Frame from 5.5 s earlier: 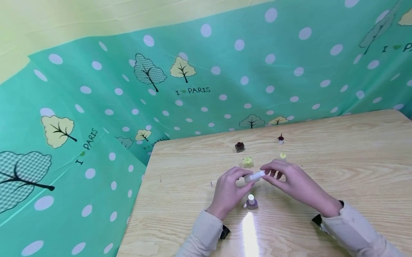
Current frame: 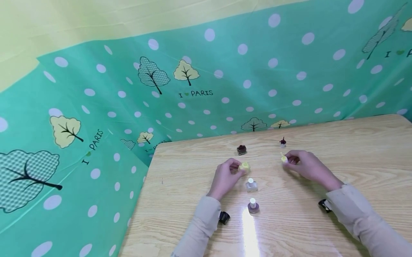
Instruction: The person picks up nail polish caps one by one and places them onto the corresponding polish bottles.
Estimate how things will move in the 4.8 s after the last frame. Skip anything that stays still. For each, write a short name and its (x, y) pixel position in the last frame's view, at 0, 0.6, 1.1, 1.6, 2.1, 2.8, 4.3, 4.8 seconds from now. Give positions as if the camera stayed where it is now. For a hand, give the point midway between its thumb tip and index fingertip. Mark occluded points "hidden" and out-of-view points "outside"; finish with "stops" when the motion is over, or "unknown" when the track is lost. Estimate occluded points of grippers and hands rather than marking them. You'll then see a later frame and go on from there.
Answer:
yellow nail polish bottle: (245, 167) (242, 165) (242, 166) (243, 168) (245, 169) (249, 171) (250, 173) (245, 184)
white cap with yellow brush: (284, 158) (281, 159) (272, 160) (268, 164) (266, 166) (262, 169) (262, 172) (257, 182)
left hand: (242, 169) (240, 167) (241, 166) (244, 168) (245, 170) (250, 172) (251, 175) (247, 185)
right hand: (283, 164) (279, 161) (270, 163) (265, 166) (263, 168) (258, 172) (261, 174) (258, 184)

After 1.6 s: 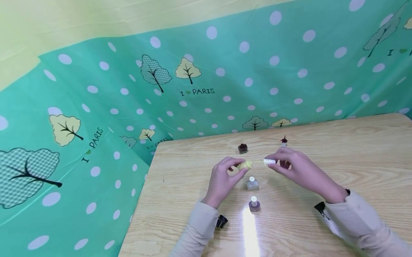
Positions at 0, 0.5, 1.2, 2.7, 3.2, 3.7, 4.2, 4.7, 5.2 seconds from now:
yellow nail polish bottle: (245, 166) (246, 167) (250, 168) (252, 171) (247, 181) (247, 182) (246, 180) stops
white cap with yellow brush: (269, 162) (267, 164) (263, 167) (263, 170) (259, 179) (257, 180) (259, 178) stops
left hand: (245, 166) (246, 168) (252, 170) (253, 173) (249, 183) (250, 184) (248, 182) stops
right hand: (267, 164) (264, 166) (260, 170) (262, 172) (259, 182) stops

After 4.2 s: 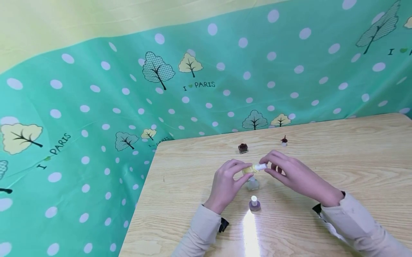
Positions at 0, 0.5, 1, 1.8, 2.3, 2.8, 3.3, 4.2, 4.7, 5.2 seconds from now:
white cap with yellow brush: (261, 167) (261, 167) (261, 166) (261, 166) (258, 167) (261, 166) (261, 169) (259, 169) (259, 163) (253, 161)

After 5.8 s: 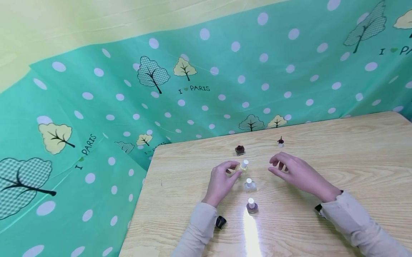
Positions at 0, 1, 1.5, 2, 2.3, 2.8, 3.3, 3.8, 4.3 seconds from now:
left hand: (240, 169) (240, 175) (238, 174) (233, 169) (232, 164) (233, 158) (236, 154) stops
right hand: (269, 167) (275, 168) (275, 167) (278, 158) (281, 152) (282, 146) (280, 144) (276, 147) (277, 149)

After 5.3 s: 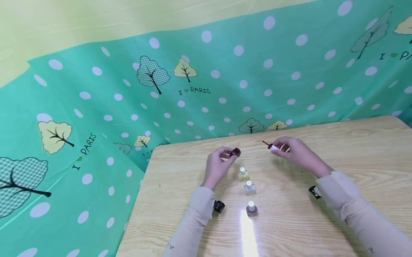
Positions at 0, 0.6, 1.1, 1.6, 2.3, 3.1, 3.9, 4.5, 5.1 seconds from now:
dark red nail polish bottle: (235, 153) (236, 156) (237, 160) (238, 161) (241, 163) (243, 165) (241, 164) stops
white cap with dark red brush: (274, 148) (267, 152) (260, 156) (257, 160) (256, 161) (254, 162) (252, 161) stops
left hand: (234, 154) (235, 157) (237, 161) (238, 162) (241, 164) (245, 165) (242, 165) stops
right hand: (271, 151) (264, 155) (258, 159) (254, 162) (252, 164) (253, 166) (253, 163) stops

